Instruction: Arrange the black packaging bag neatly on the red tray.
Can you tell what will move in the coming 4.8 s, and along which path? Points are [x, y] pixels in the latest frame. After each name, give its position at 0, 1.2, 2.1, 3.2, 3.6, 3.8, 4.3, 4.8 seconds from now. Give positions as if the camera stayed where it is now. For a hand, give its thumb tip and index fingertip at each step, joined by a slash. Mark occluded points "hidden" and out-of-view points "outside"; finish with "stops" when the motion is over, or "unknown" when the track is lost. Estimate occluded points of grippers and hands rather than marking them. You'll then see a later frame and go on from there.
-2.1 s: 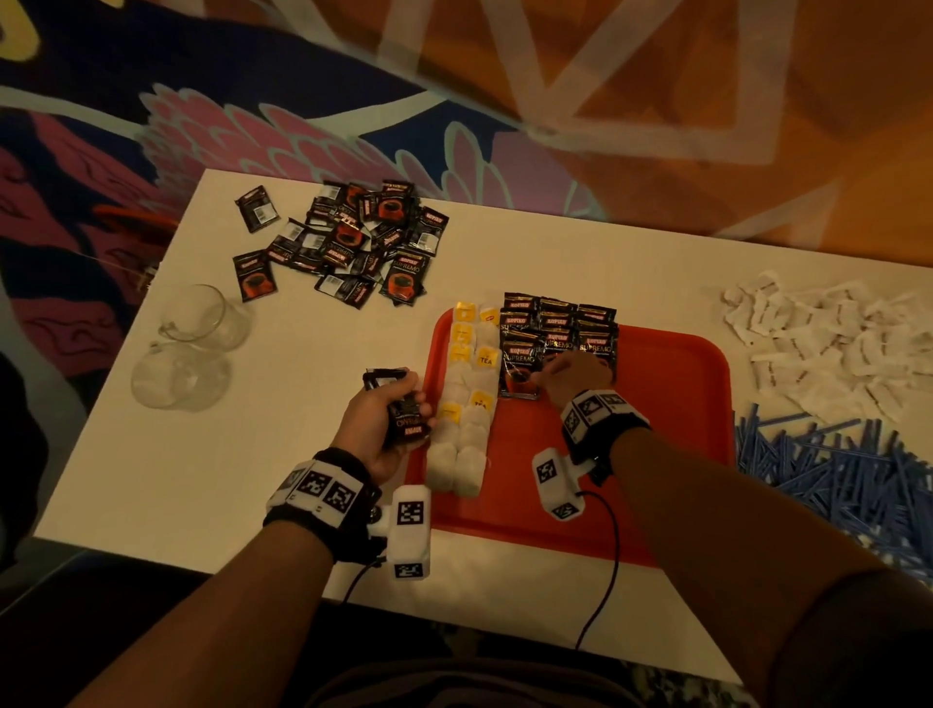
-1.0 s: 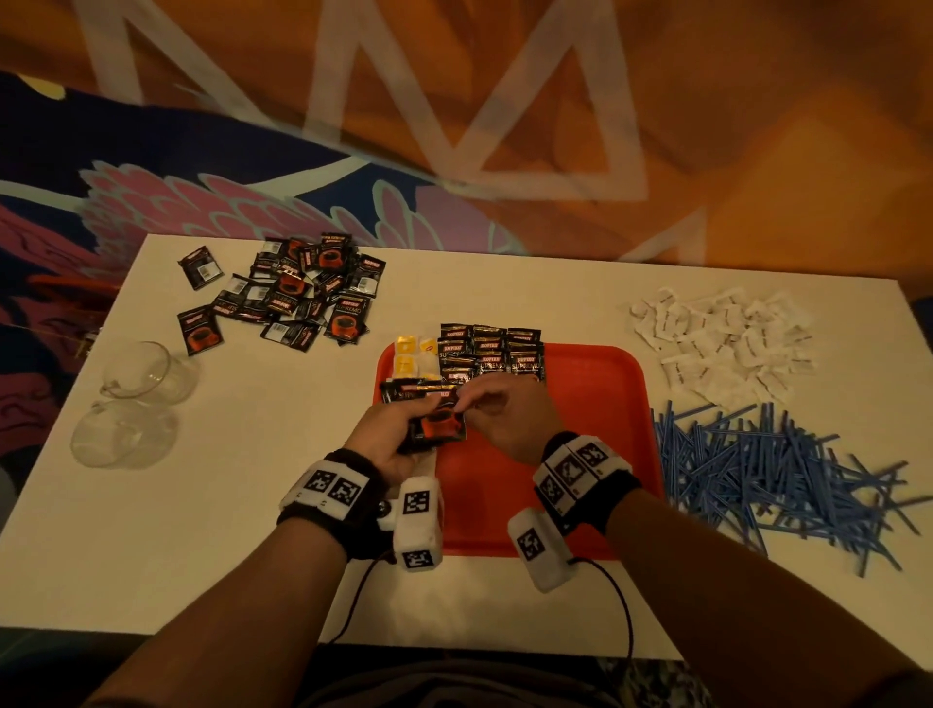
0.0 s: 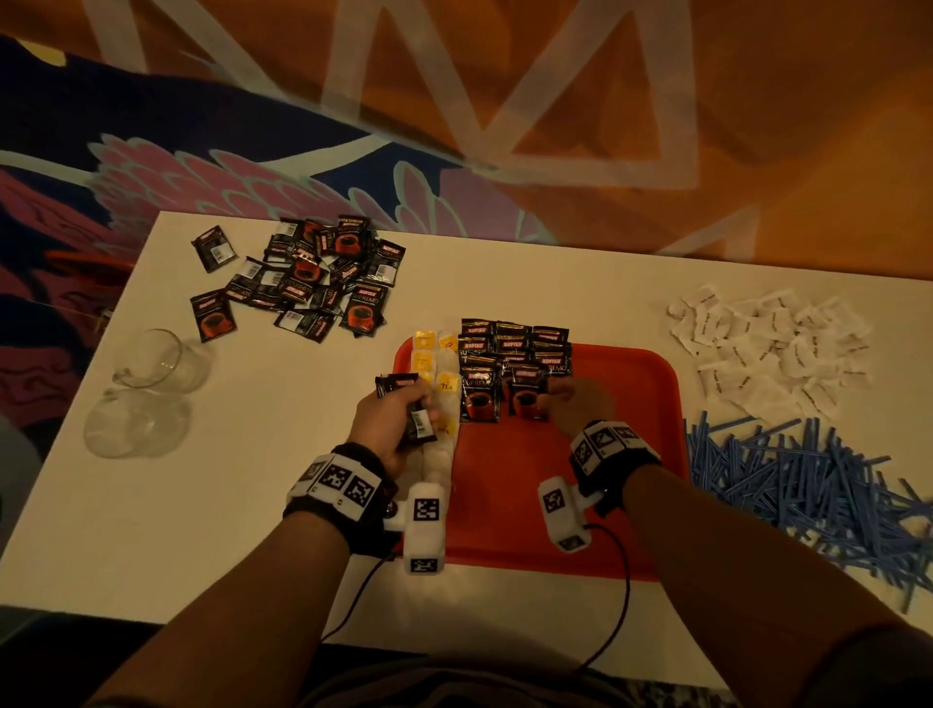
small stack of black coffee sachets: [408, 406] [418, 383] [418, 403] [385, 450] [407, 438] [438, 418] [432, 414] [427, 398]
black coffee sachet: hidden [478, 386] [460, 435] [555, 391] stops
left hand: [427, 385]/[429, 390] [451, 361]/[451, 379] [451, 386]/[452, 385] [405, 421]/[416, 424] [417, 423]/[437, 415] [457, 408]/[455, 399] [458, 371]/[471, 395] [463, 389]/[460, 387]
right hand: [541, 394]/[544, 387] [482, 396]/[481, 387] [458, 432]/[464, 432] [568, 396]/[579, 389] [559, 393]/[571, 396] [501, 404]/[508, 412] [502, 417]/[485, 421] [472, 434]/[479, 428]

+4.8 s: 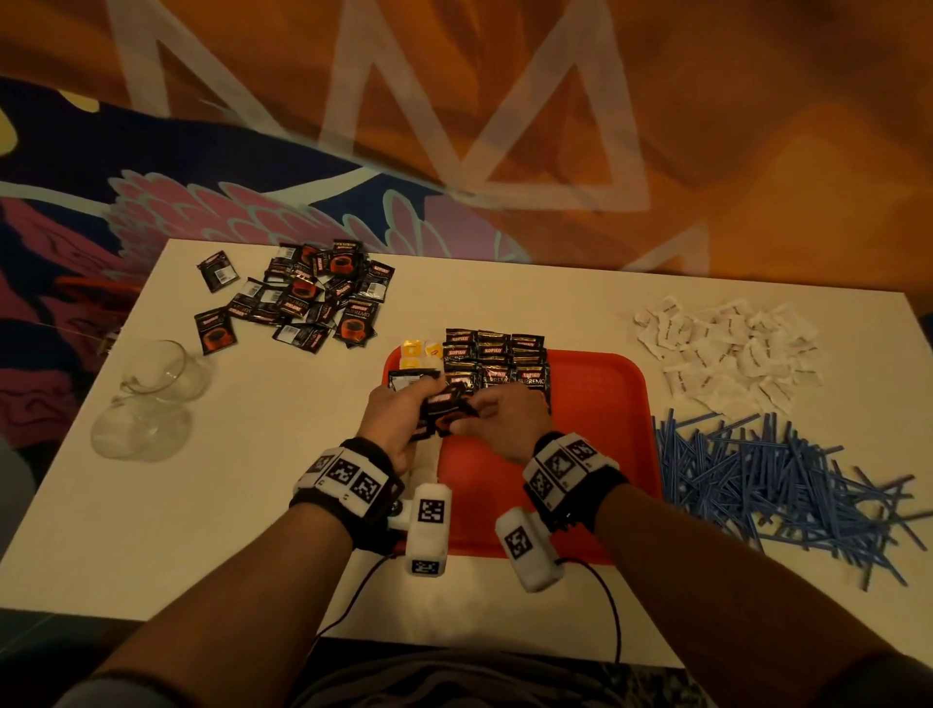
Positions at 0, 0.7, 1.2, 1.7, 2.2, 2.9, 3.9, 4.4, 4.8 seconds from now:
small stack of black coffee sachets: [413, 391] [379, 405] [357, 422] [359, 427] [395, 415] [426, 402] hidden hidden hidden
black coffee sachet: [448, 407] [465, 416] stops
black coffee sachet: hidden hidden hidden hidden hidden [470, 410] [480, 409] [499, 407] [496, 409]
black coffee sachet: hidden hidden hidden hidden hidden hidden [408, 399] [401, 419] [406, 419]
left hand: [445, 383]/[442, 382] [399, 385]/[405, 398] [376, 403]/[381, 410] [375, 407]/[382, 414] [402, 405]/[411, 401] [458, 373]/[462, 390] [432, 385]/[440, 397] [421, 408]/[430, 412] [414, 407]/[430, 410]
right hand: [454, 423]/[460, 417] [482, 433]/[483, 424] [469, 418]/[477, 420] [472, 417]/[480, 424] [442, 407]/[453, 415] [492, 408]/[470, 392] [491, 409]/[498, 403] [510, 408]/[514, 408] [509, 408]/[522, 407]

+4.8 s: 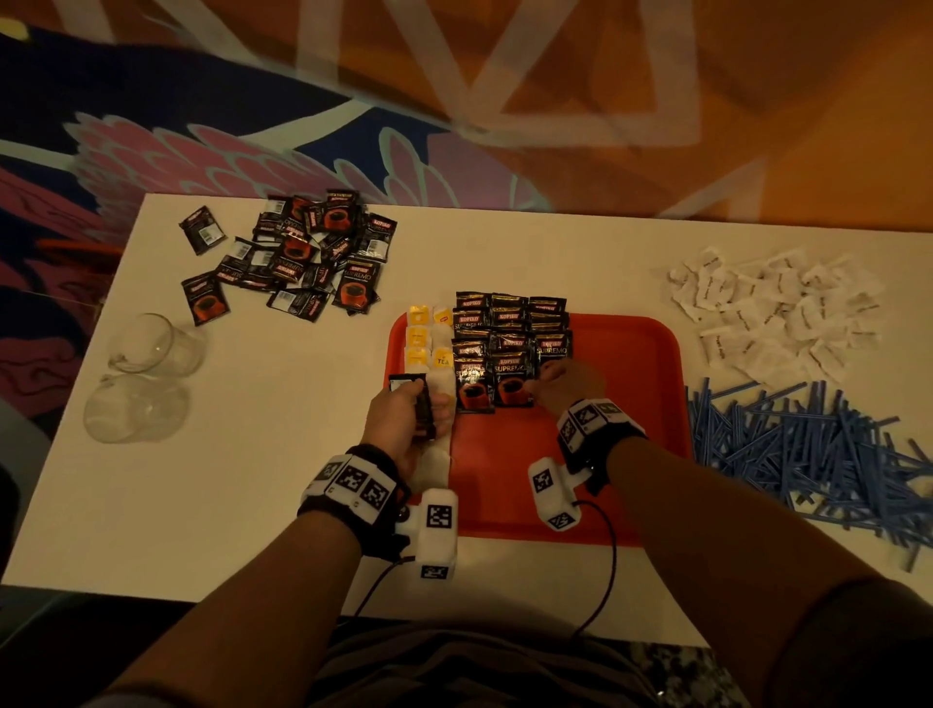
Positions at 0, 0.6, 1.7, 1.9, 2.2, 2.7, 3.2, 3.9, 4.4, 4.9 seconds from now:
black coffee sachet: [414, 400] [485, 358] [548, 389] [564, 382] [550, 380] stops
bunch of black coffee sachets: [306, 280] [306, 280] [306, 280] [306, 280] [306, 280] [306, 280] [306, 280] [302, 281] [273, 383] [281, 388]
black coffee sachet: [204, 298] [204, 298] [204, 298] [204, 298] [204, 298] [204, 298] [204, 298] [204, 298] [204, 298] [184, 297]
left hand: [422, 385]/[440, 388] [454, 331]/[475, 353] [478, 363]/[469, 360] [462, 393]/[473, 376] [499, 439]/[505, 384] [512, 449]/[509, 395] [446, 384]/[444, 352] [354, 302]/[352, 266] [306, 381]/[303, 342] [270, 302]/[250, 276]
right hand: [526, 381]/[540, 379] [499, 372]/[505, 361] [554, 396]/[557, 392] [571, 395]/[586, 390] [558, 387]/[573, 384] [563, 381]/[575, 368] [557, 365]/[568, 356] [465, 390]/[467, 385] [335, 395]/[343, 385] [310, 436]/[313, 416]

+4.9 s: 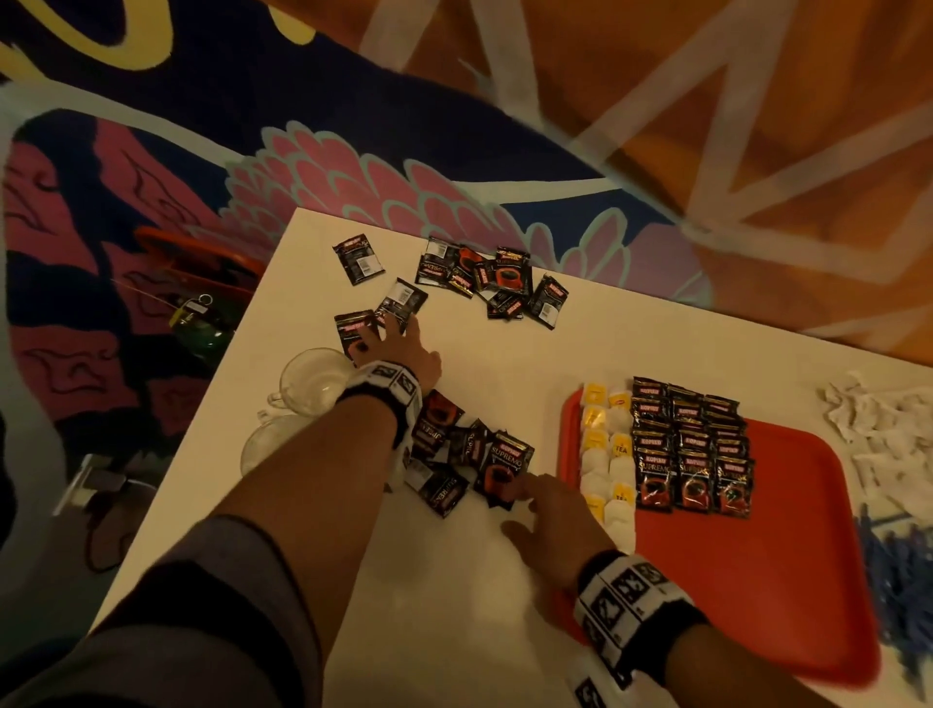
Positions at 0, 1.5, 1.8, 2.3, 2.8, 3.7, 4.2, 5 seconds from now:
bunch of black coffee sachets: [464, 457] [456, 516] [456, 525] [468, 521] [498, 505] [479, 503] [478, 499] [512, 469]
black coffee sachet: [357, 333] [459, 470] [459, 470] [459, 470] [462, 502] hidden hidden hidden
black coffee sachet: [401, 304] [409, 440] [409, 440] [409, 440] [410, 475] hidden hidden hidden
left hand: [437, 352]/[410, 318] [443, 548]/[437, 491] [436, 533]/[433, 492] [433, 514]/[442, 482] [426, 533]/[444, 491] [465, 510]/[461, 490] [470, 509]/[459, 489] [464, 393]/[498, 431]
right hand: [503, 520]/[500, 495] [452, 521]/[468, 465] [446, 517]/[461, 474] [463, 508]/[478, 483] [493, 492]/[506, 476] [470, 493]/[479, 497] [470, 493]/[480, 472] [502, 474]/[497, 442]

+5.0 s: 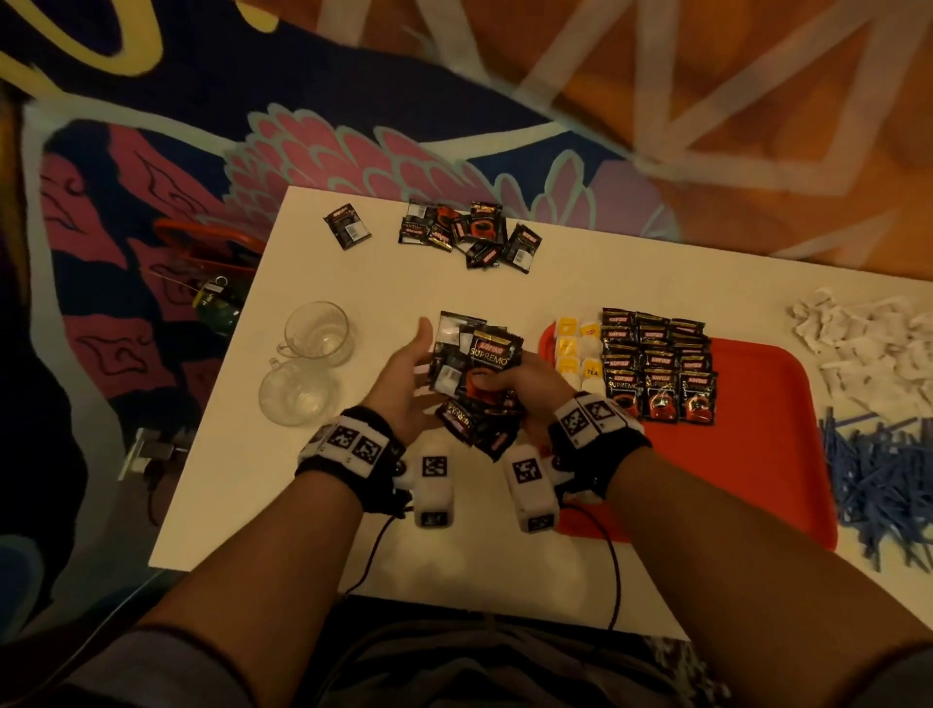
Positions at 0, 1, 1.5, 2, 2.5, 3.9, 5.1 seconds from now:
bunch of black coffee sachets: [477, 380] [677, 374] [752, 343] [755, 358] [745, 338] [762, 352] [749, 337]
left hand: [431, 320]/[467, 353] [708, 372]/[716, 356] [779, 288]/[784, 299] [762, 278]/[818, 311] [764, 271]/[807, 303] [859, 321]/[813, 323] [769, 270]/[793, 305]
right hand: [472, 388]/[468, 365] [690, 467]/[629, 323] [744, 398]/[725, 287] [733, 429]/[725, 267] [721, 395]/[708, 274] [729, 416]/[722, 269] [740, 404]/[721, 273]

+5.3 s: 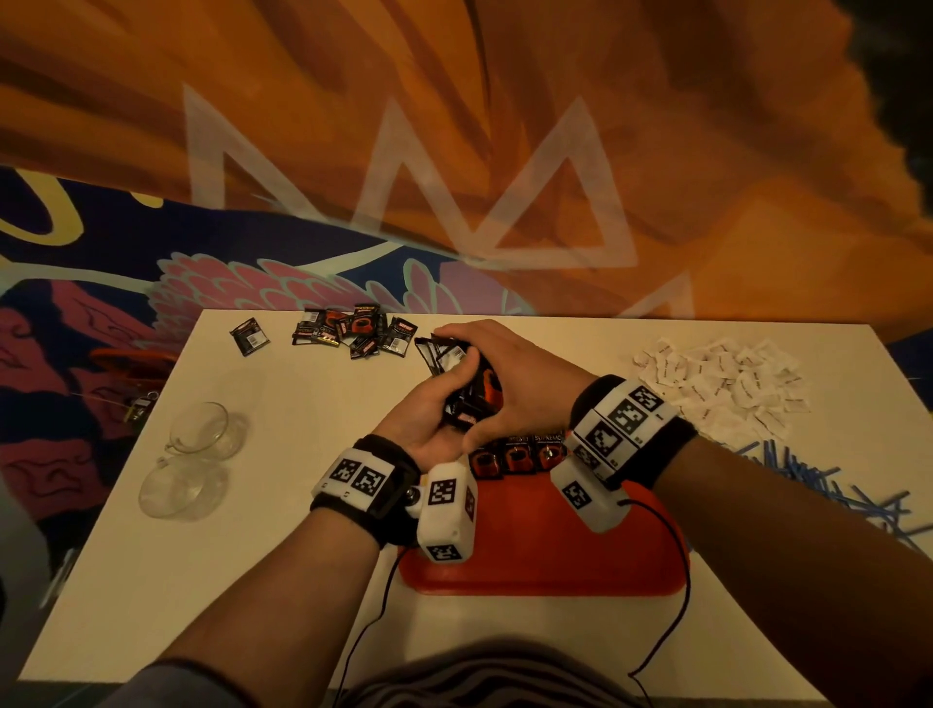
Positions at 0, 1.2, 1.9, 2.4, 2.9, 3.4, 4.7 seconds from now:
bunch of black coffee sachets: [465, 384] [478, 381] [470, 393] [469, 389] [476, 395] [469, 394] [471, 420]
left hand: [471, 348]/[504, 358] [442, 331]/[506, 370] [464, 346]/[502, 355] [475, 360]/[505, 351] [475, 387]/[499, 372] [448, 340]/[504, 357] [508, 406]/[523, 397]
right hand: [462, 446]/[440, 332] [466, 426]/[456, 356] [462, 449]/[446, 340] [467, 451]/[444, 337] [510, 395]/[479, 350] [462, 444]/[439, 358] [466, 490]/[437, 341]

